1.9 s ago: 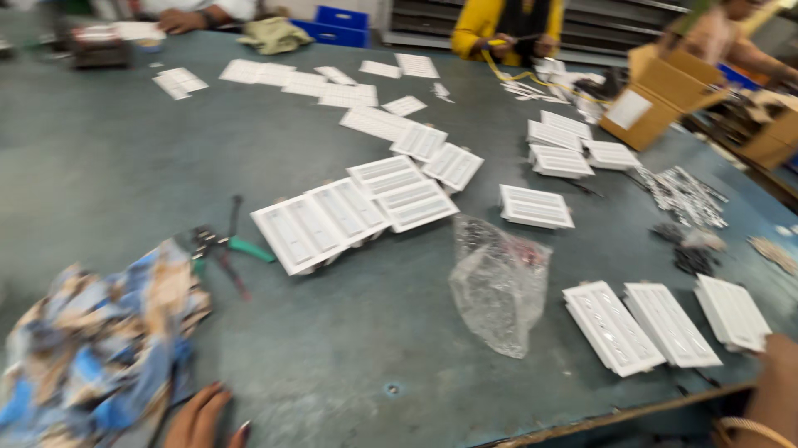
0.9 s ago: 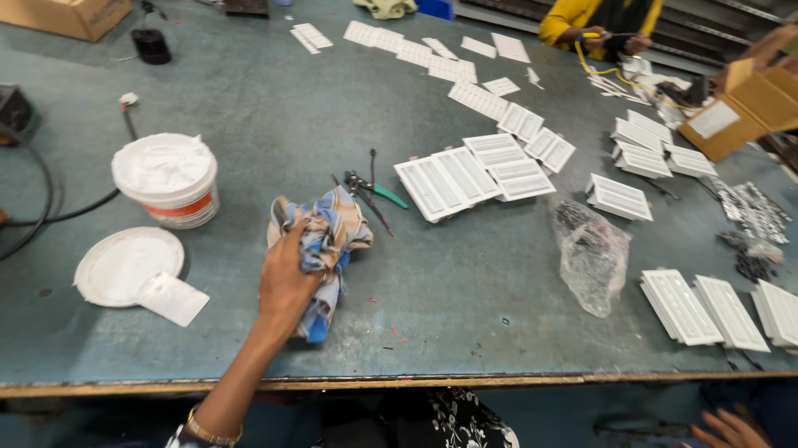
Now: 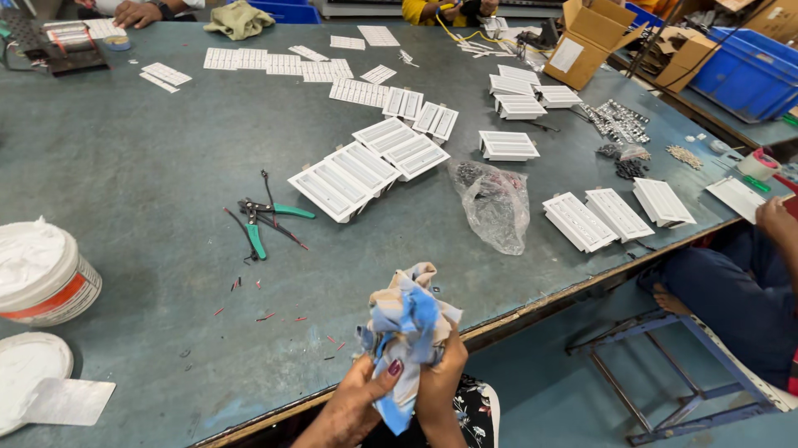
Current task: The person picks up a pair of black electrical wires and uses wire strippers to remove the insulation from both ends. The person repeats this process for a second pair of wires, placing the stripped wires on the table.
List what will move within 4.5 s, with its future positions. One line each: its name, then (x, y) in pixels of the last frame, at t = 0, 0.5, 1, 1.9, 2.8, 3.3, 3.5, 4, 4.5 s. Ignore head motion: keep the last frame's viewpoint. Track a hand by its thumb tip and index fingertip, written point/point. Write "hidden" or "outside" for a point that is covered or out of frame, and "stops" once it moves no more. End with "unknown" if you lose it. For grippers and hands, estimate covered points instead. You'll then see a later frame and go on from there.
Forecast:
blue and beige plaid cloth: (407, 333) (408, 329) (427, 302) (371, 349) (402, 337) (404, 355) (392, 361) (428, 355) (418, 359)
left hand: (390, 366)/(397, 355) (399, 358)/(397, 344) (373, 352)/(350, 315) (365, 306)/(376, 305) (405, 362)/(407, 338) (397, 371)/(402, 355) (389, 366)/(392, 354) (423, 400)/(420, 353) (423, 398)/(427, 380)
right hand: (407, 334)/(422, 309) (410, 333)/(424, 320) (417, 318)/(448, 290) (396, 347)/(391, 354) (394, 345)/(408, 330) (411, 359)/(416, 326) (390, 378)/(398, 334) (433, 340)/(441, 329) (426, 346)/(435, 341)

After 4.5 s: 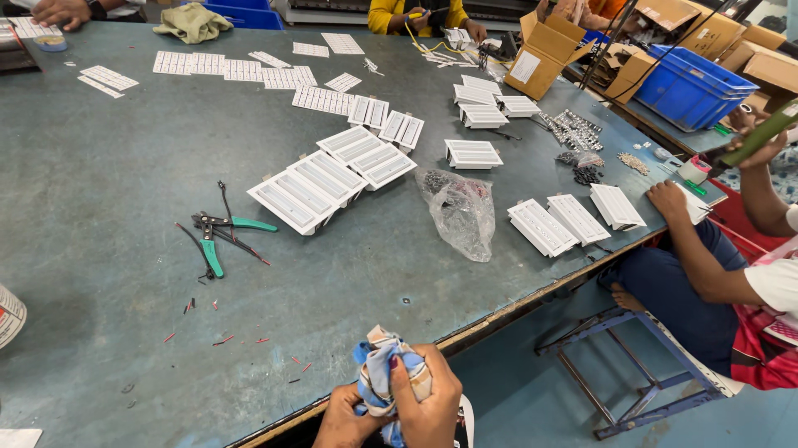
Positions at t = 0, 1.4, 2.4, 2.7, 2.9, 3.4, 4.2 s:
blue and beige plaid cloth: (389, 373) (382, 352) (230, 260) (141, 180) (99, 230) (110, 227) (110, 227)
left hand: (395, 412)/(399, 394) (390, 374)/(370, 321) (243, 244)/(220, 215) (162, 148)/(133, 131) (149, 189)/(110, 171) (205, 197)/(248, 196) (261, 299)/(222, 315)
right hand: (397, 360)/(406, 354) (400, 380)/(395, 352) (360, 309)/(358, 323) (347, 310)/(348, 322) (346, 310)/(348, 322) (342, 315)/(345, 328) (337, 320)/(340, 331)

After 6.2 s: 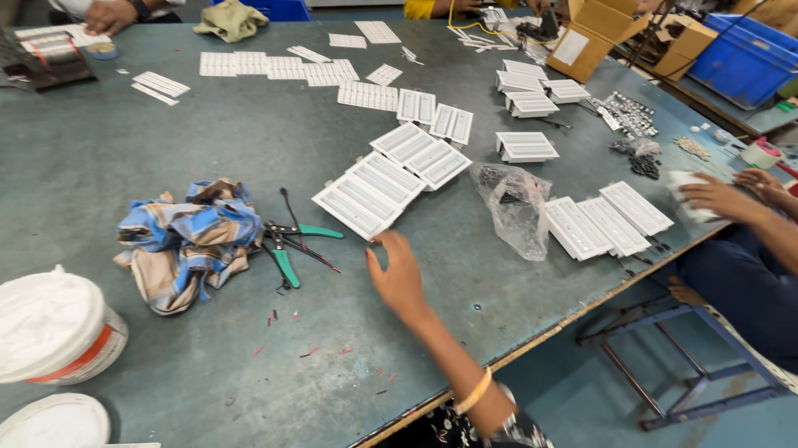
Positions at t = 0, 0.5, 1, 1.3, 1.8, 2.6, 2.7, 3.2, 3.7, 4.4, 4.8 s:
white rectangular light fixture: (355, 207) (369, 221) (401, 274) (382, 236) (378, 224) stops
green-handled wire strippers: (286, 240) (286, 240) (286, 240) (286, 240) (280, 245) (356, 297) (392, 297) (420, 292) stops
short black wire with connector: hidden hidden hidden hidden hidden hidden (265, 279) (258, 259) (264, 244) (341, 299) (361, 309)
short black wire with connector: (291, 209) (291, 209) (291, 209) (291, 209) (291, 209) (291, 209) (291, 209) (291, 209) (298, 251) (352, 322) (362, 303)
pair of black wires with red tips: (312, 254) (312, 254) (312, 254) (312, 254) (312, 254) (312, 254) (312, 254) (296, 250) (299, 262) (376, 323) (376, 323)
right hand: (371, 254)/(376, 238) (371, 255)/(372, 237) (405, 313)/(406, 295) (382, 265)/(382, 248) (277, 278)/(297, 212) (402, 293)/(394, 281) (436, 292)/(426, 281) (315, 268)/(317, 244) (320, 268)/(325, 262) (383, 300)/(379, 298) (387, 269)/(386, 252)

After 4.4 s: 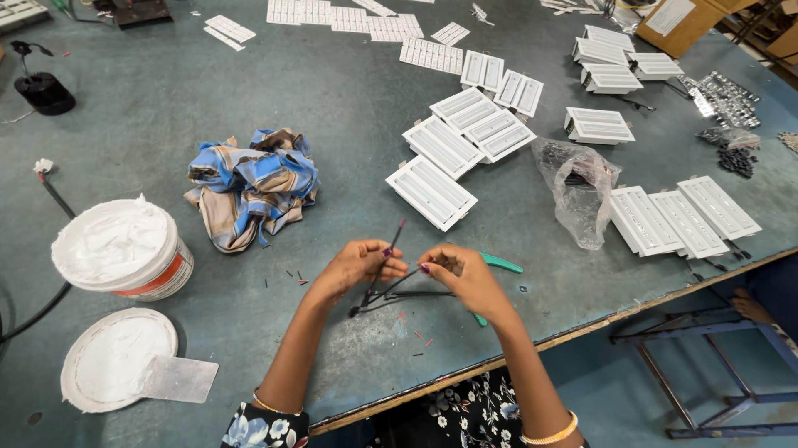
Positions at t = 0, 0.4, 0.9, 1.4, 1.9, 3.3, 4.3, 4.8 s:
short black wire with connector: (384, 261) (402, 274) (395, 248) (402, 246) (404, 245) (434, 243) (432, 239) (417, 272)
short black wire with connector: (397, 285) (407, 269) (398, 251) (405, 249) (406, 247) (429, 248) (427, 245) (416, 273)
left hand: (388, 249)/(399, 255) (407, 263)/(420, 263) (395, 237)/(408, 232) (405, 247)/(414, 237) (407, 243)/(414, 233) (426, 263)/(435, 250) (428, 257)/(438, 247) (411, 245)/(424, 238)
right hand: (427, 269)/(422, 266) (434, 239)/(434, 221) (406, 293)/(387, 287) (416, 286)/(405, 285) (411, 294)/(404, 285) (426, 289)/(417, 284) (426, 292)/(418, 286) (419, 323)/(412, 320)

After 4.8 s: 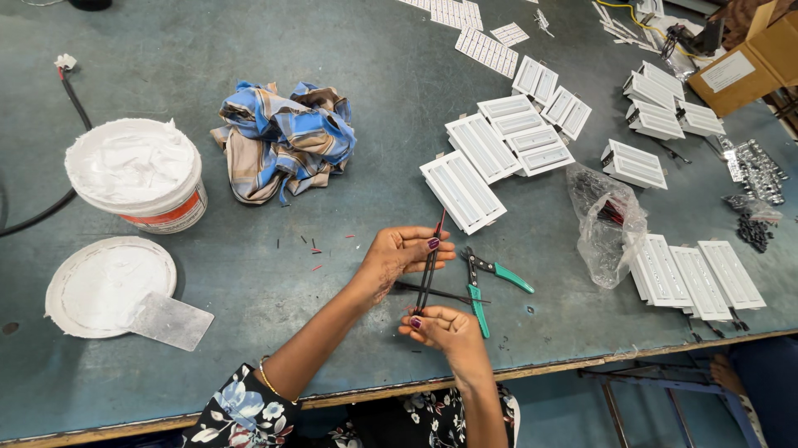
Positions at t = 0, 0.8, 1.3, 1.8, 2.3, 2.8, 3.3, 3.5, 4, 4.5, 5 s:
green-handled wire strippers: (481, 274) (481, 274) (481, 274) (481, 274) (481, 274) (485, 276) (506, 266) (558, 271) (457, 364) (458, 369) (459, 372)
short black wire with connector: (428, 268) (424, 272) (422, 274) (410, 271) (350, 253) (428, 305) (420, 304) (419, 301) (417, 314) (417, 318) (417, 321)
short black wire with connector: (431, 270) (429, 274) (427, 276) (403, 275) (398, 244) (390, 234) stops
left hand: (433, 241)/(445, 236) (430, 234)/(444, 234) (429, 231)/(442, 237) (412, 221)/(420, 232) (377, 207)/(382, 215) (446, 304)/(440, 315) (443, 304)/(439, 313) (443, 302)/(440, 312) (443, 317)/(442, 328) (448, 325)/(445, 335) (450, 328)/(447, 338)
right hand: (418, 319)/(411, 314) (415, 325)/(410, 323) (412, 325)/(407, 324) (408, 329)/(401, 319) (409, 269)/(410, 253) (476, 336)/(518, 274) (503, 291)/(532, 272) (553, 296)/(545, 276) (459, 431)/(439, 377) (450, 428)/(443, 371) (441, 428)/(446, 377)

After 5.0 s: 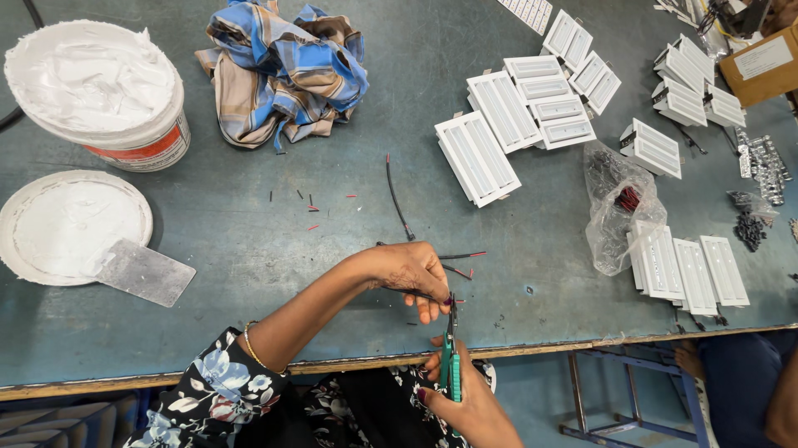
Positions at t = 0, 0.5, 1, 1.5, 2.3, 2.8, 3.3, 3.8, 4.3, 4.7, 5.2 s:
green-handled wire strippers: (450, 345) (449, 345) (453, 341) (453, 340) (455, 344) (457, 342) (457, 340) (533, 280) (529, 259) stops
short black wire with connector: (411, 290) (411, 291) (414, 287) (413, 287) (413, 290) (412, 287) (410, 288) (350, 230) (376, 228) (379, 218) (382, 207)
short black wire with connector: (394, 198) (394, 198) (394, 198) (394, 198) (394, 198) (394, 198) (394, 198) (394, 198) (395, 199) (468, 218) (555, 240)
left hand: (445, 301)/(441, 310) (444, 303)/(442, 311) (446, 298)/(444, 307) (446, 298)/(445, 308) (445, 302)/(446, 311) (447, 301)/(446, 310) (447, 304)/(449, 311) (407, 188)/(407, 191) (407, 170)/(410, 166) (405, 184)/(397, 149) (417, 257)/(417, 248)
right hand: (425, 396)/(434, 346) (418, 395)/(434, 345) (432, 389)/(437, 356) (432, 389)/(431, 343) (425, 393)/(438, 339) (438, 389)/(443, 361) (438, 389)/(438, 339) (504, 298)/(551, 280) (435, 248)/(448, 236) (456, 233)/(461, 231) (538, 285)/(534, 281)

